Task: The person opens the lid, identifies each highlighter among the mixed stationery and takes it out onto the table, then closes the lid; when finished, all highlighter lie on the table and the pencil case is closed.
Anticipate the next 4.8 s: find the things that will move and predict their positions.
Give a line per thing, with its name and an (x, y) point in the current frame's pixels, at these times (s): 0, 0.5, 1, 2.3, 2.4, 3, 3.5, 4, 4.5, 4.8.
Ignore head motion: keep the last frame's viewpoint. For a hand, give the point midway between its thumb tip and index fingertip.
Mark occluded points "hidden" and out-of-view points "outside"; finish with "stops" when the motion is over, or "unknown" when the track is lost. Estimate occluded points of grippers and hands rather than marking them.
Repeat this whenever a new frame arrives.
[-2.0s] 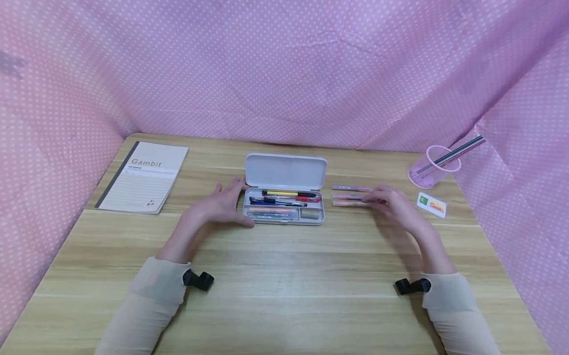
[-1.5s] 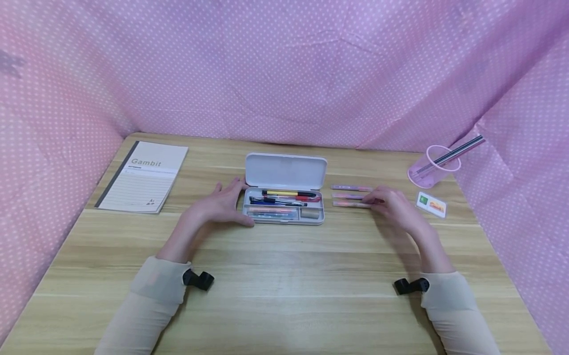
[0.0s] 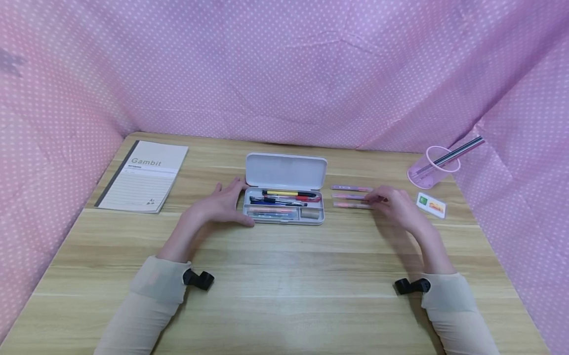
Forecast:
peach-pink highlighter: (270, 210) (270, 210) (270, 210) (270, 209) (270, 209) (270, 211) (271, 210) (292, 205) (332, 203) (342, 204)
right hand: (368, 203) (340, 192) (292, 193) (279, 215) (279, 216) (279, 216) (279, 215) (303, 210) (343, 206) (354, 207)

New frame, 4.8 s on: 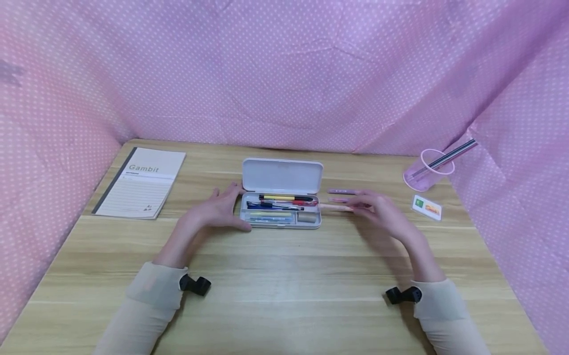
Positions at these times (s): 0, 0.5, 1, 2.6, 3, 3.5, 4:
peach-pink highlighter: (338, 207) (348, 212) (350, 215) hidden (351, 218) stops
right hand: (350, 210) (360, 214) (361, 216) unknown

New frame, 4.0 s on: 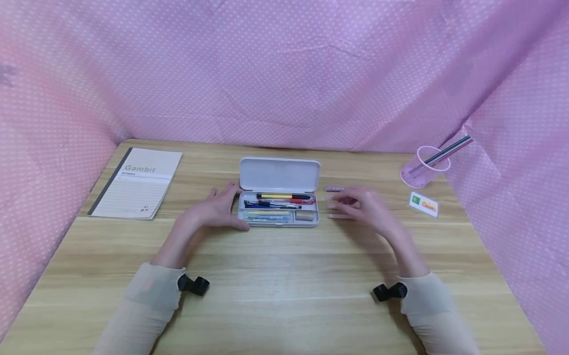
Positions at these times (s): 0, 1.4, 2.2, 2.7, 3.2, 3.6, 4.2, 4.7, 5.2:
right hand: (333, 205) (274, 223) stops

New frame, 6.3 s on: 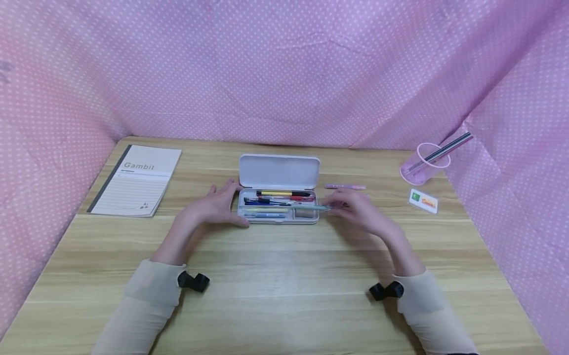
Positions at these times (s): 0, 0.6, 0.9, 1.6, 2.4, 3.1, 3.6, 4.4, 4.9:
green highlighter: (311, 207) (349, 214) (349, 219) (349, 221) (349, 222) (349, 221) (354, 222) stops
right hand: (325, 210) (361, 219) (362, 221) (361, 223) (362, 224) (363, 224) (364, 221) (312, 200) (276, 202)

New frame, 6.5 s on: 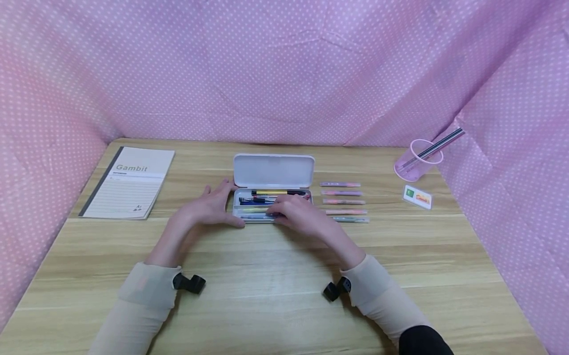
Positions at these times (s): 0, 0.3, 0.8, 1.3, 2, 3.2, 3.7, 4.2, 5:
blue highlighter: (260, 215) (260, 215) (261, 215) (265, 212) (317, 212) (345, 228) stops
right hand: (267, 220) (268, 220) (268, 219) (274, 214) (329, 216) (356, 229) stops

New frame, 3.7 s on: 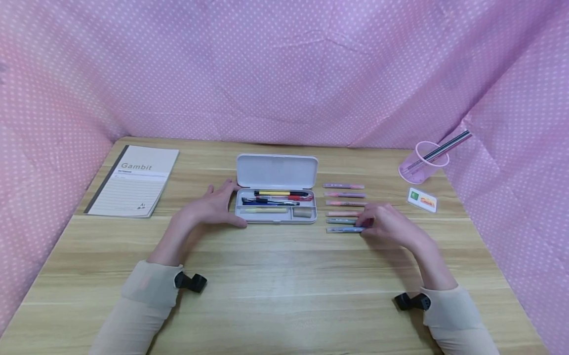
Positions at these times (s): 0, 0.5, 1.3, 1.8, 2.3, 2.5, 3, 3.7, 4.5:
right hand: (359, 232) (359, 232) (360, 231) (357, 230) (317, 211) (293, 209) (268, 212) (271, 218) (272, 219)

